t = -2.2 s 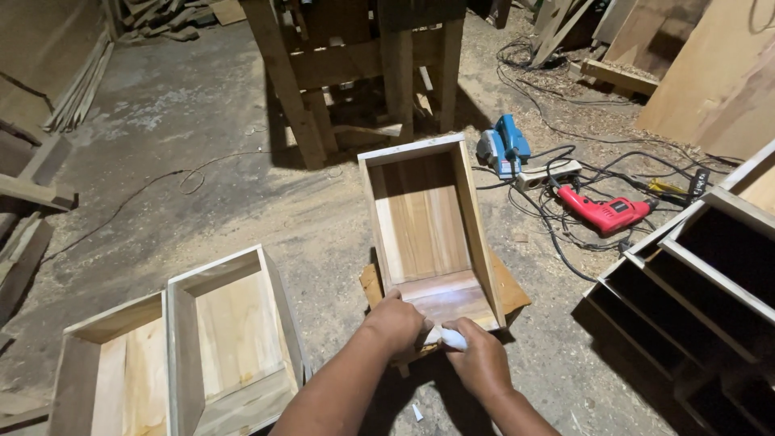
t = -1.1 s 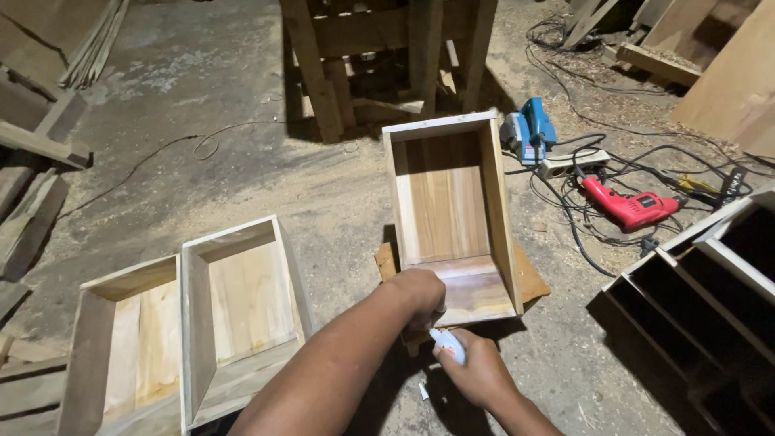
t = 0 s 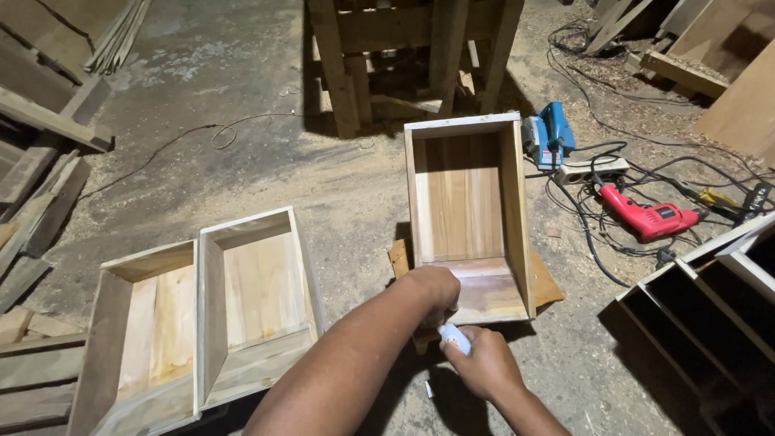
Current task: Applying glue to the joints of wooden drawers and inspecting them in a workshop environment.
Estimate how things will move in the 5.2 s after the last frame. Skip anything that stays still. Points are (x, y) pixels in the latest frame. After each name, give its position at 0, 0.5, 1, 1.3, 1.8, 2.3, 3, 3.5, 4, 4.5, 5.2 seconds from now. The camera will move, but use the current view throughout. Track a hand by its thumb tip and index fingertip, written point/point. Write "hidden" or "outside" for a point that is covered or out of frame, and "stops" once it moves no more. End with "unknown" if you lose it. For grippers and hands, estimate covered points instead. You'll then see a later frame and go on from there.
small white glue bottle: (454, 338) (453, 338) (452, 338) (452, 339) (464, 342) (476, 324) (480, 325) (480, 326) (493, 342) (495, 345) (507, 338)
left hand: (434, 318)/(440, 313) (442, 313)/(441, 311) (441, 315)/(440, 311) (436, 318)/(442, 310) (433, 318)/(438, 311) (424, 321)/(436, 315) (447, 306)/(434, 306) (447, 290)/(438, 289) (443, 305)/(443, 305) (455, 343)/(447, 335) (487, 363)/(481, 336)
right hand: (451, 350)/(454, 341) (448, 348)/(451, 341) (447, 349)/(453, 342) (446, 348)/(451, 340) (458, 352)/(457, 340) (462, 329)/(469, 320) (459, 326)/(473, 323) (459, 326)/(484, 316) (488, 354)/(489, 320) (488, 352)/(491, 316) (496, 341)/(493, 319)

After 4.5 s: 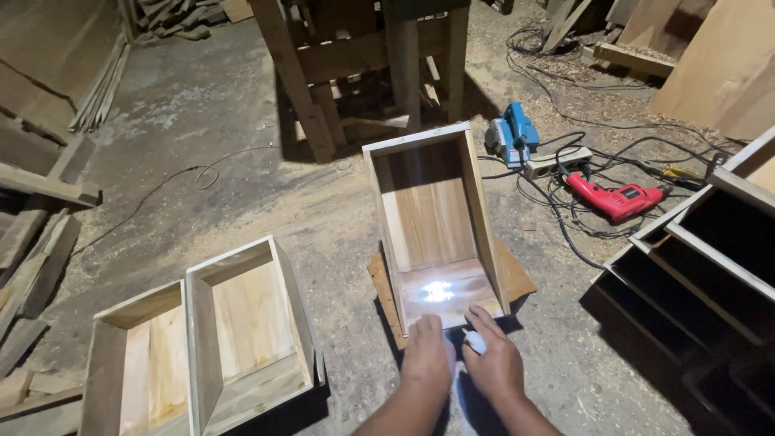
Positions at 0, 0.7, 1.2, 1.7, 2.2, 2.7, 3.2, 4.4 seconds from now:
wooden drawer: (434, 228) (432, 226) (432, 227) (432, 227) (431, 227) (433, 229) (442, 236) (444, 244)
small white glue bottle: (475, 342) (485, 333) (492, 327) (500, 324) (532, 283) (506, 261) (503, 294) (503, 302)
left hand: (440, 345)/(432, 339) (469, 360)/(462, 335) (467, 330)/(451, 305) (470, 315)/(457, 284) (473, 304)/(454, 275) (475, 301)/(451, 272) (462, 314)/(426, 286) (462, 296)/(428, 288)
right hand: (470, 350)/(468, 314) (475, 338)/(471, 317) (478, 328)/(476, 311) (484, 324)/(479, 316) (515, 276)/(515, 275) (489, 265)/(505, 259) (486, 290)/(501, 294) (484, 299)/(499, 298)

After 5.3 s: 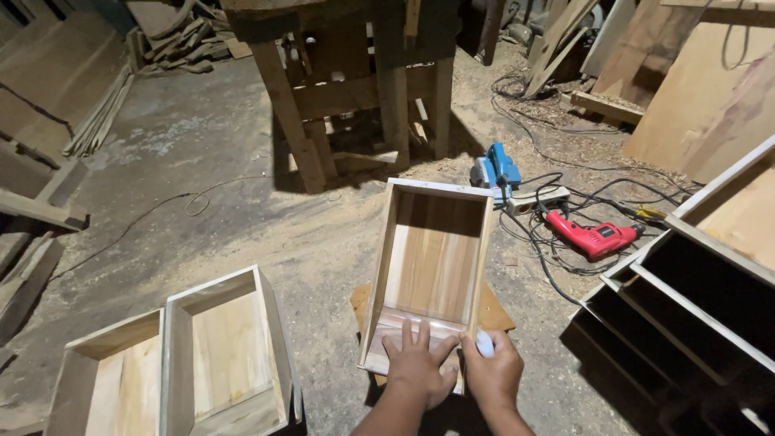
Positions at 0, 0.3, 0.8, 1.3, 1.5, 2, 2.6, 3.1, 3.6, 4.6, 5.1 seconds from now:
small white glue bottle: (484, 344) (482, 344) (484, 345) (483, 344) (487, 345) (526, 416) (518, 427) hidden hidden hidden hidden
left hand: (452, 370)/(453, 335) (449, 366)/(442, 329) (436, 352)/(422, 317) (434, 335)/(415, 316) (436, 334)/(415, 316) (440, 339)/(420, 315) (444, 348)/(418, 317) (434, 347)/(416, 313) (419, 350)/(414, 322) (410, 347)/(398, 327) (413, 343)/(394, 328)
right hand: (467, 341)/(477, 347) (465, 339)/(479, 344) (466, 340)/(479, 345) (465, 340)/(479, 345) (466, 338)/(478, 345) (512, 412)/(523, 414) (501, 429)/(521, 416) (475, 360)/(477, 351) (429, 371)/(424, 354) (419, 340)/(427, 338) (431, 351)/(444, 338)

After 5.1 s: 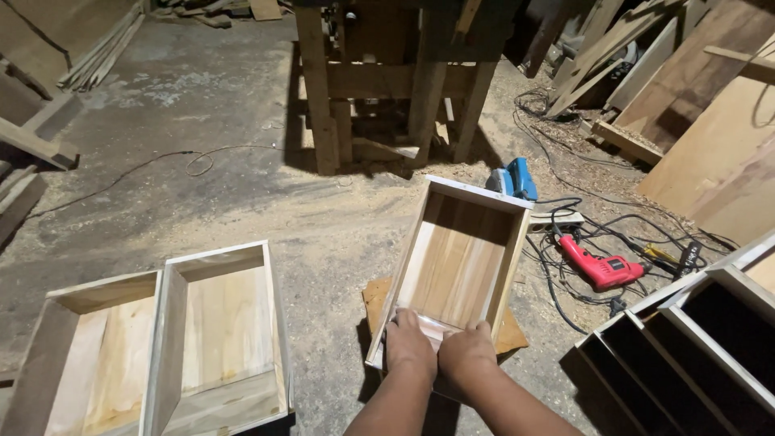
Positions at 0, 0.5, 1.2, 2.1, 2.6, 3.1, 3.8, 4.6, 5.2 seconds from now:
left hand: (427, 349)/(407, 330) (422, 342)/(411, 332) (422, 366)/(422, 354) (422, 360)/(419, 357) (418, 343)/(416, 327) (424, 349)/(415, 318) (425, 340)/(417, 330) (437, 373)/(432, 338) (457, 360)/(446, 325)
right hand: (450, 362)/(463, 350) (453, 364)/(466, 343) (449, 360)/(451, 362) (440, 355)/(445, 345) (445, 372)/(442, 372) (442, 369)/(444, 364) (445, 357)/(449, 355) (463, 333)/(462, 347) (502, 278)/(509, 291)

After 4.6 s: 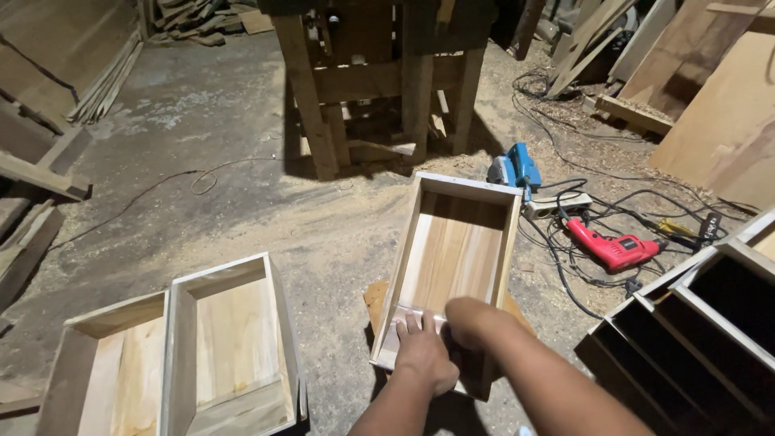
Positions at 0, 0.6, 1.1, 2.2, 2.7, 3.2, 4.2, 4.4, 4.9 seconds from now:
wooden drawer: (451, 279) (447, 276) (446, 291) (443, 302) (443, 299) (448, 304) (446, 297) stops
small white glue bottle: (524, 431) (524, 431) (524, 431) (524, 431) (520, 425) (515, 419) (443, 297) (432, 306) (425, 316)
left hand: (435, 367)/(431, 332) (455, 353)/(444, 319) (390, 387)/(388, 327) (404, 357)/(386, 311) (406, 349)/(386, 307) (410, 354)/(386, 301) (399, 361)/(389, 315) stops
right hand: (459, 325)/(460, 339) (497, 267)/(507, 279) (479, 324)/(474, 335) unknown

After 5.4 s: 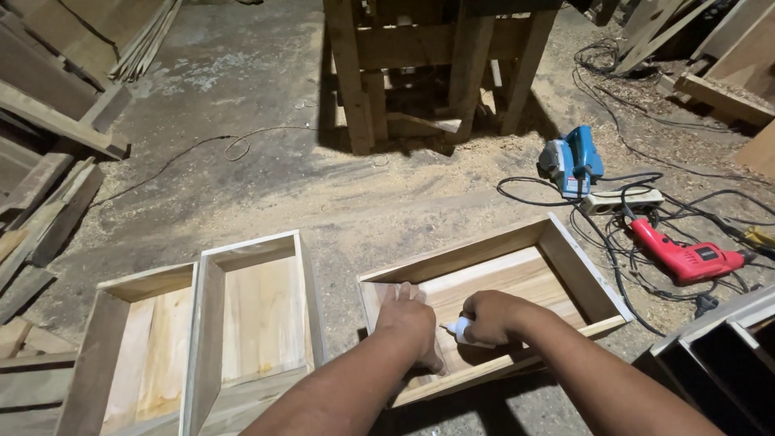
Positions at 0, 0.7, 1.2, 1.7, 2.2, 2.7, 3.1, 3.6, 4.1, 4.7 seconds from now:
small white glue bottle: (464, 329) (459, 327) (457, 322) (459, 323) (460, 325) (470, 324) (462, 299) (444, 290) stops
left hand: (439, 381)/(415, 333) (438, 382)/(415, 334) (439, 381)/(416, 331) (437, 378)/(413, 333) (438, 375)/(419, 328) (432, 367)/(420, 330) stops
right hand: (477, 339)/(471, 329) (469, 336)/(466, 323) (466, 334)/(466, 323) (469, 334)/(467, 325) (471, 334)/(469, 327) (483, 332)/(474, 320) (470, 310)/(467, 302) (453, 300)/(455, 292) stops

